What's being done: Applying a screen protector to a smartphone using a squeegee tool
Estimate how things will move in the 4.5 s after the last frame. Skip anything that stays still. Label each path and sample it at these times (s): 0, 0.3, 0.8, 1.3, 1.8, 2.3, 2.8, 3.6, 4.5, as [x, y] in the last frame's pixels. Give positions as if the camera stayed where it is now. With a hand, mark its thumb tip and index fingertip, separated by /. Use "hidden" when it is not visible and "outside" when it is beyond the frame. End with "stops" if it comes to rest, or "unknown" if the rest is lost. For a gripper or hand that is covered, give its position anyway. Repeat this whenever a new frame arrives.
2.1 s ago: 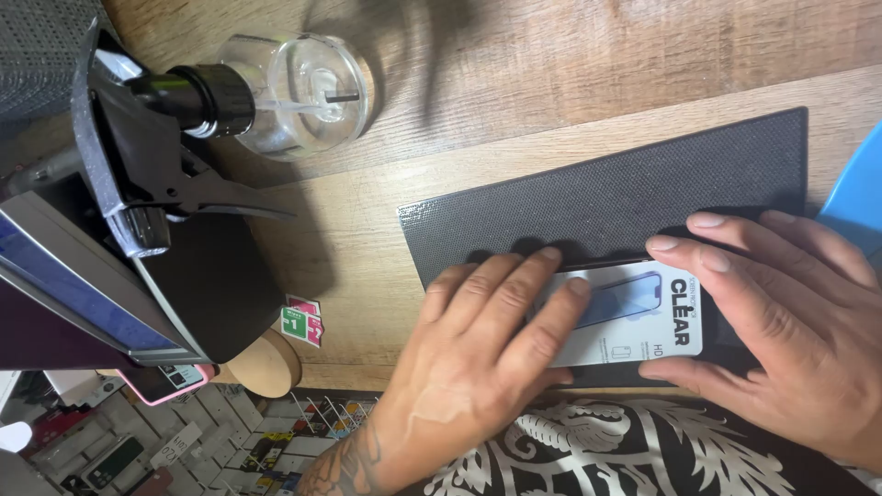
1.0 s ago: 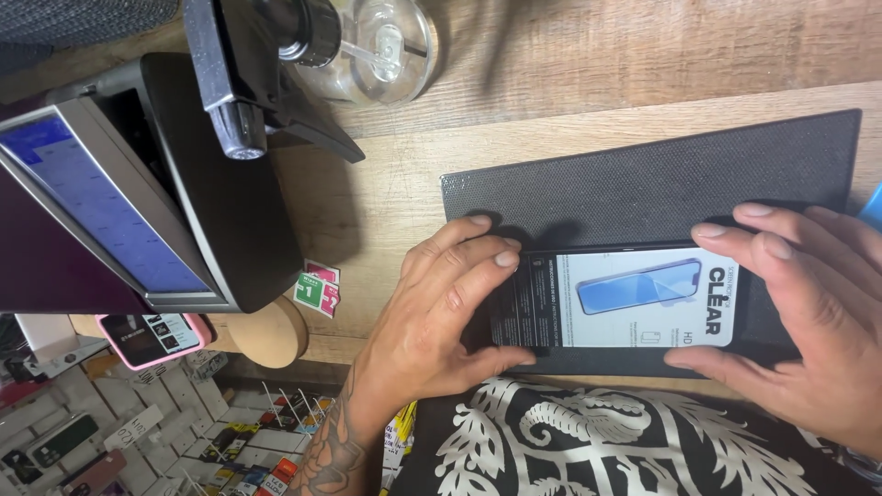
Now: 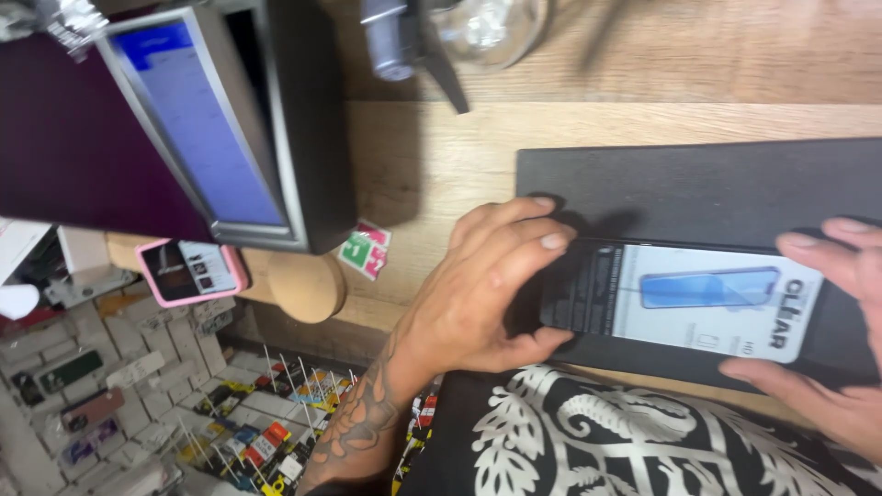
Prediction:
screen protector with printed CLEAR backing: [675, 298] [688, 295] [690, 290] [707, 290] [717, 289] [697, 293] [702, 291] stops
left hand: [572, 331]/[563, 245] [582, 333]/[562, 242] [587, 331]/[569, 241] [593, 343]/[578, 244] [602, 346]/[592, 259] [596, 340]/[581, 247] [593, 340]/[577, 245] [589, 335]/[569, 243] [591, 335]/[567, 243]
right hand: [736, 367]/[797, 241] [714, 366]/[877, 246] [728, 346]/[799, 254] [728, 342]/outside [732, 331]/outside [726, 336]/[818, 262] [724, 340]/[849, 257] [724, 347]/outside [727, 349]/outside

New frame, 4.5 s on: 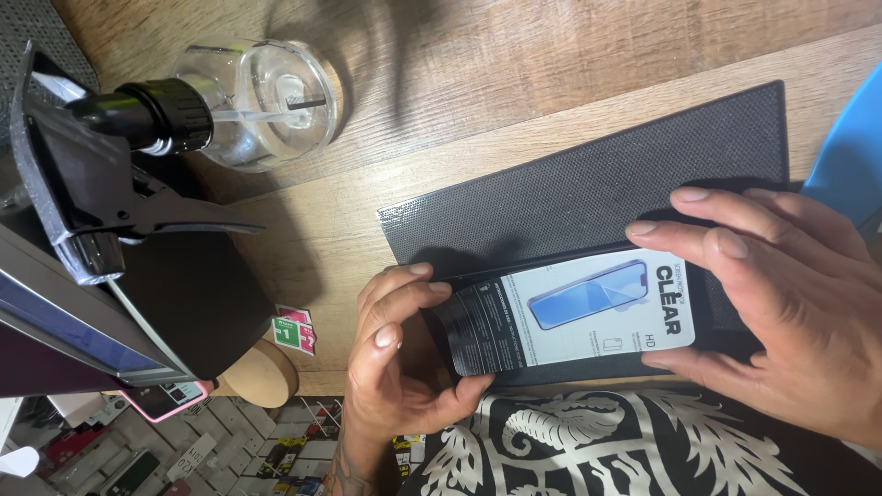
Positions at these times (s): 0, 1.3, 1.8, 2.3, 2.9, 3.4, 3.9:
right hand: [634, 345]/[713, 231] [644, 368]/[750, 238] [658, 381]/[782, 224] [647, 368]/[751, 238] [652, 340]/[757, 233] [653, 341]/[759, 235] [650, 334]/[753, 235]

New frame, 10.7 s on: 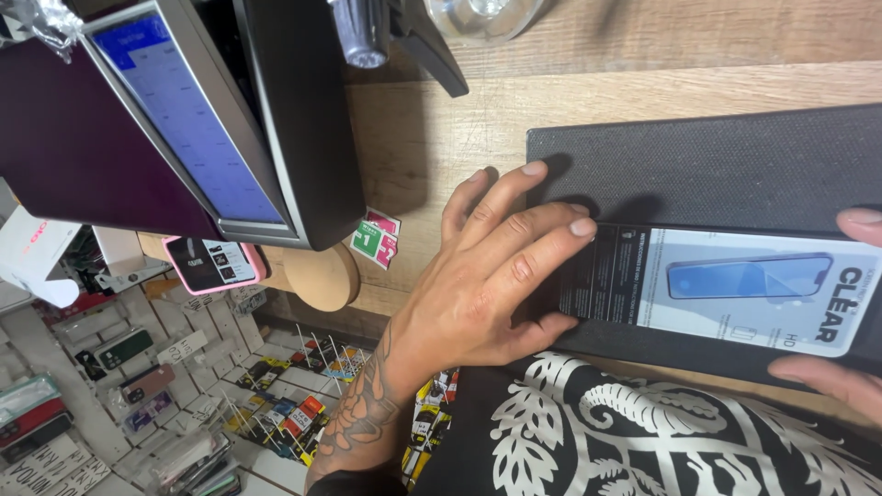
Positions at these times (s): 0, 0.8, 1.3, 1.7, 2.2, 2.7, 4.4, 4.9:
screen protector with printed CLEAR backing: [711, 287] [726, 293] [727, 294] [712, 288] stops
left hand: [583, 314]/[585, 230] [631, 372]/[649, 266] [715, 395]/[789, 303] [754, 400]/[804, 325] [792, 391]/[812, 313] [845, 406]/[880, 265] [618, 372]/[627, 272] [595, 350]/[561, 257]

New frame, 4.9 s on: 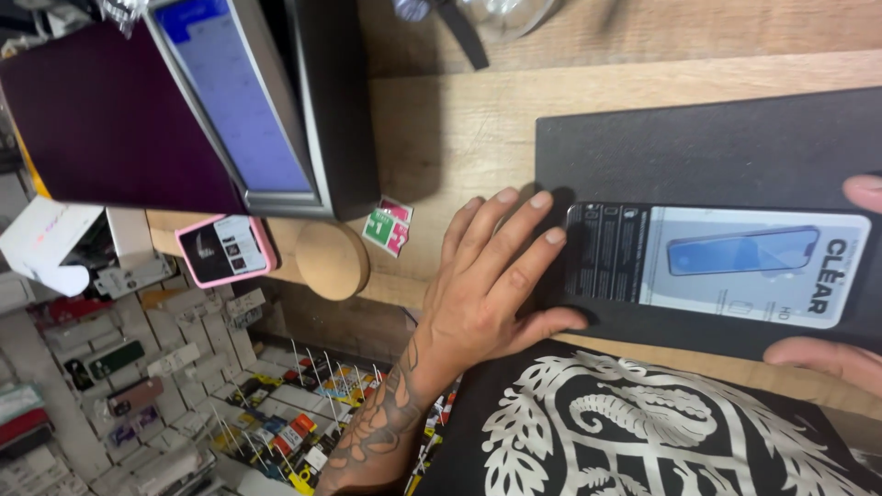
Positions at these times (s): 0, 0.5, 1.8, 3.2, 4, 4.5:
left hand: [589, 325]/[557, 233] [585, 330]/[546, 235] [557, 347]/[533, 241] [549, 343]/[533, 248] [558, 349]/[535, 255] [579, 346]/[543, 238]

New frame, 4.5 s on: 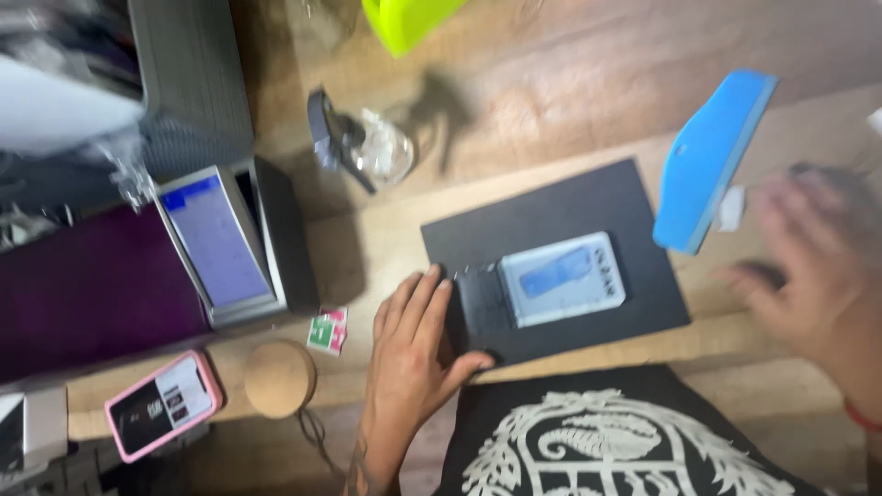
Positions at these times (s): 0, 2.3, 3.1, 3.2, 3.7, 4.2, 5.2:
blue plastic squeegee: [710, 158] [653, 224] [478, 264] [472, 262] [476, 250] [482, 256] [485, 257]
left hand: [496, 361]/[446, 287] [545, 378]/[501, 280] [473, 312]/[468, 277] [470, 308]/[465, 269] [477, 307]/[473, 262] [477, 312]/[477, 261] [474, 298]/[488, 267]
right hand: [716, 272]/[755, 195] [645, 323]/[619, 282] [632, 332]/[621, 205] [620, 330]/[601, 202] [599, 308]/[593, 197] [599, 311]/[596, 200] [620, 259]/[598, 182]

